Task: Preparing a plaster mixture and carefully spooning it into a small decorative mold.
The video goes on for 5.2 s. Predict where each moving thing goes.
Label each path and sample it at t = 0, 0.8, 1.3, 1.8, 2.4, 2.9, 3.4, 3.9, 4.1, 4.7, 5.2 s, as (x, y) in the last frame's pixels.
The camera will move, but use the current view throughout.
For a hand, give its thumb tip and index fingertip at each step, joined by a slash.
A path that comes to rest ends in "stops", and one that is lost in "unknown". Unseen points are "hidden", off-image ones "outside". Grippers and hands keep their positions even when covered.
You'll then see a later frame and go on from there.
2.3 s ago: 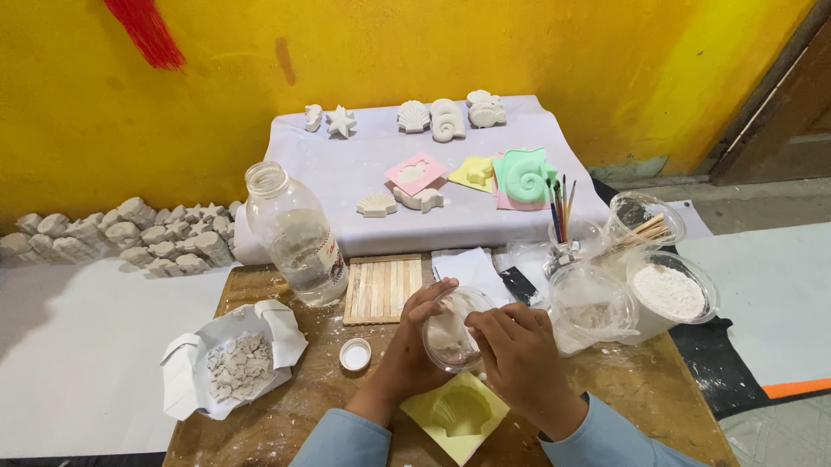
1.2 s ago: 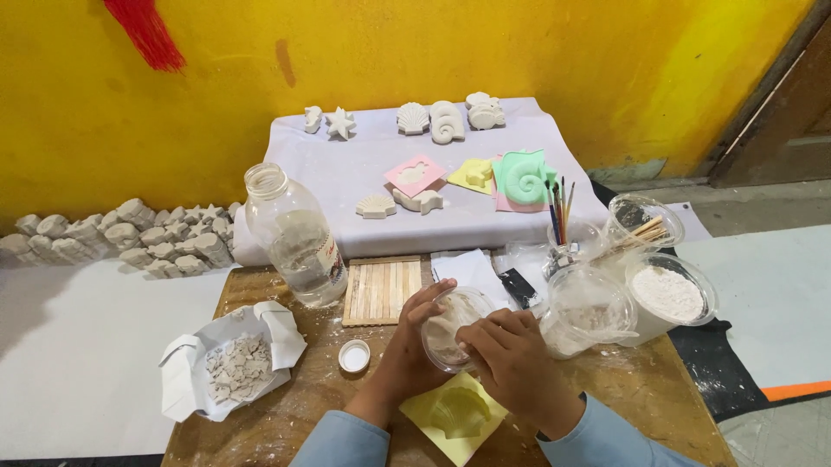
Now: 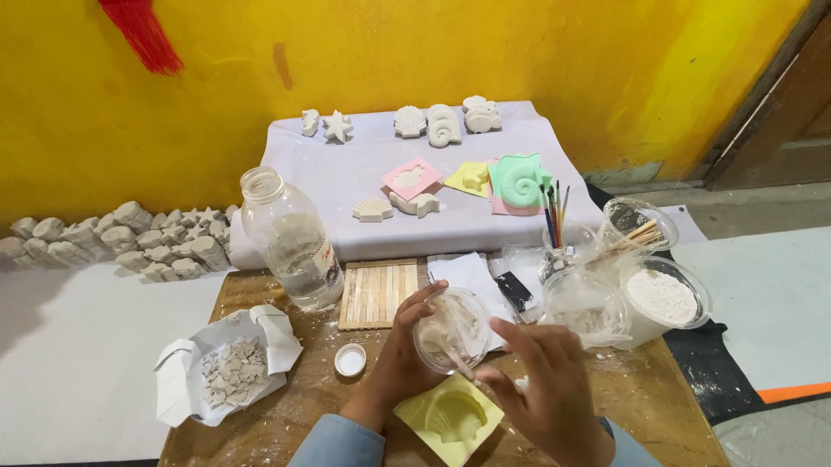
plaster-coated plastic mixing spoon: (454, 357) (458, 359) (454, 355) (452, 352) (451, 353) (437, 356) (448, 347) (441, 332) (449, 345) (444, 348) (449, 341)
white plastic powder spoon: (596, 337) (605, 324) (651, 307) (460, 336) (606, 324) hidden hidden hidden hidden hidden hidden
right hand: (486, 372)/(498, 326) (641, 312)/(638, 317) (752, 309)/(736, 319) (483, 356)/(482, 338) (639, 320)/(647, 317) (445, 369)/(440, 355) (459, 350)/(451, 341) (452, 348)/(444, 333) (457, 351)/(450, 341) (458, 358)/(445, 345) (462, 352)/(447, 337)

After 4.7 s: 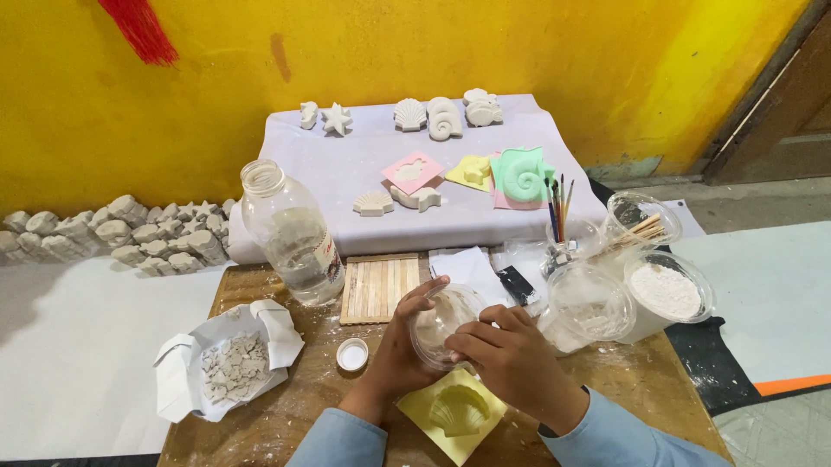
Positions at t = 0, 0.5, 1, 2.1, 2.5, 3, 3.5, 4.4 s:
plaster-coated plastic mixing spoon: (449, 345) (454, 338) (455, 339) (453, 321) (457, 334) (456, 324) stops
right hand: (462, 355)/(450, 343) (467, 350)/(453, 335) (463, 351)/(456, 343) (463, 339)/(463, 330) (462, 343)/(459, 331) (466, 338)/(462, 327) (467, 335)/(463, 330) (469, 331)/(467, 320)

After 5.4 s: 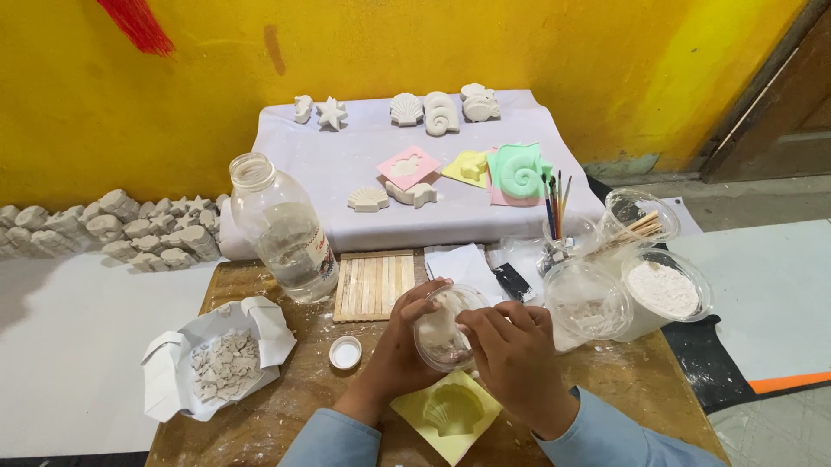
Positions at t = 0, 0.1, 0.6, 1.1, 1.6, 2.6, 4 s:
left hand: (467, 363)/(437, 309) (467, 363)/(439, 308) (468, 363)/(438, 307) (467, 365)/(438, 307) (467, 361)/(439, 306) (467, 359)/(432, 305) (457, 343)/(425, 305)
right hand: (463, 330)/(461, 321) (465, 330)/(462, 323) (464, 334)/(461, 330) (466, 332)/(461, 323) (468, 329)/(463, 318) (461, 347)/(457, 338) (470, 332)/(461, 315)

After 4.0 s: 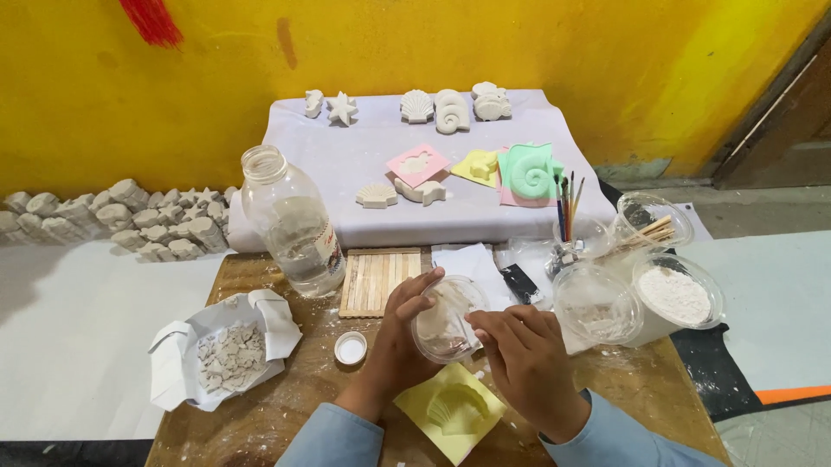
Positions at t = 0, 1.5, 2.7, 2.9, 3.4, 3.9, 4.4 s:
clear plastic mixing cup: (448, 319) (442, 326) (430, 315) (430, 313) (445, 324) (428, 314) (442, 321)
plaster-coated plastic mixing spoon: (465, 327) (499, 343) (489, 424) (489, 420) (488, 340) (467, 323) (478, 328)
left hand: (464, 342)/(434, 304) (462, 357)/(420, 306) (455, 344)/(411, 297) (456, 345)/(412, 298) (452, 346)/(435, 314) (440, 339)/(458, 324) (459, 343)/(427, 308)
right hand: (478, 333)/(470, 315) (595, 346)/(569, 344) outside/(530, 457) outside/(534, 462) (561, 377)/(545, 367) (493, 321)/(470, 319) (551, 326)/(526, 324)

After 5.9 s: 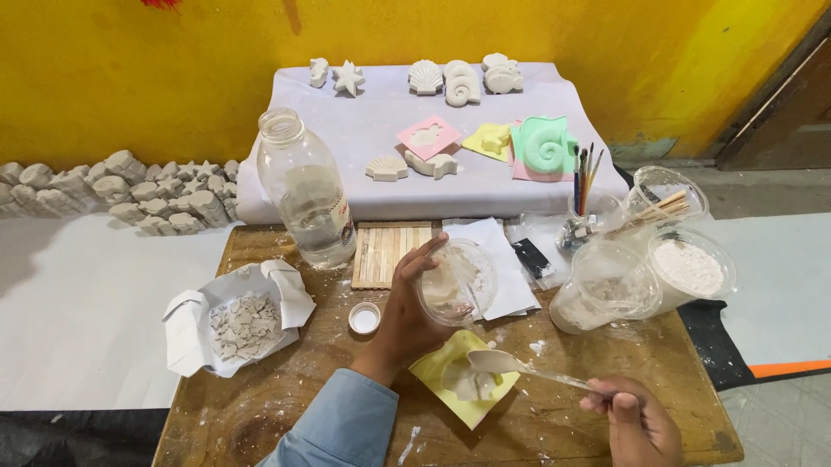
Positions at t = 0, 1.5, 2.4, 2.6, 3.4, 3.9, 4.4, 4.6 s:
clear plastic mixing cup: (454, 282) (471, 305) (437, 276) (445, 275) (451, 278) stops
plaster-coated plastic mixing spoon: (522, 368) (473, 317) (478, 295) (478, 291) (517, 359) (507, 385) (500, 390) (495, 392)
left hand: (469, 312)/(438, 268) (479, 334)/(462, 292) (465, 301)/(484, 283) (446, 294)/(462, 277) (461, 305)/(436, 269) (468, 309)/(435, 266) stops
right hand: (623, 397)/(599, 391) (491, 327)/(478, 309) (500, 289)/(477, 288) (517, 289)/(495, 285) (614, 376)/(587, 368) (576, 431)/(557, 417) (558, 433)/(540, 420) (553, 429)/(538, 420)

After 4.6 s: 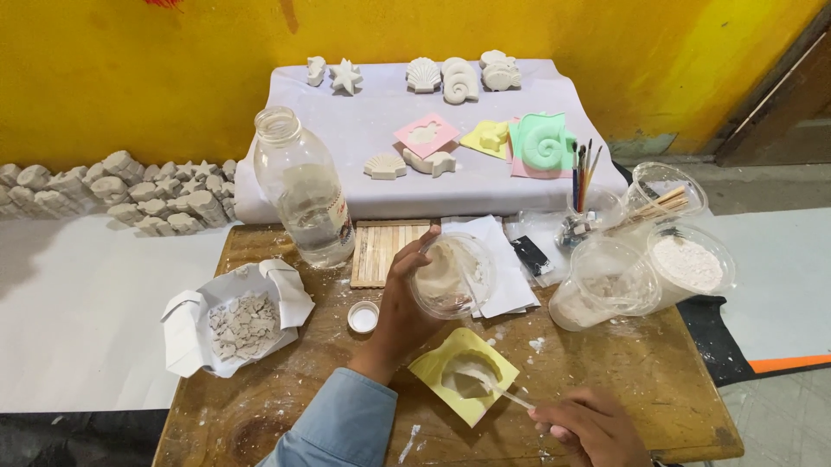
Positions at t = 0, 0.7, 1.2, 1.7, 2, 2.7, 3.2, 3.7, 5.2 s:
clear plastic mixing cup: (452, 275) (463, 285) (470, 297) (466, 297) (467, 297) (464, 294) (460, 289) (439, 270) (443, 275)
plaster-coated plastic mixing spoon: (496, 388) (468, 314) (468, 313) (466, 308) (466, 307) (468, 297) (466, 290) (472, 282) (500, 390)
left hand: (469, 302)/(430, 264) (476, 314)/(468, 308) (478, 315)/(466, 294) (475, 329)/(463, 283) (471, 329)/(465, 284) (471, 327)/(454, 285) (465, 312)/(455, 285) (434, 290)/(444, 262) (455, 288)/(418, 274)
right hand: (553, 424)/(539, 416) (492, 332)/(480, 315) (480, 318)/(471, 307) (481, 320)/(473, 313) (478, 321)/(467, 310) (483, 311)/(476, 299) (486, 308)/(470, 289) (515, 276)/(489, 279) (551, 432)/(542, 421)

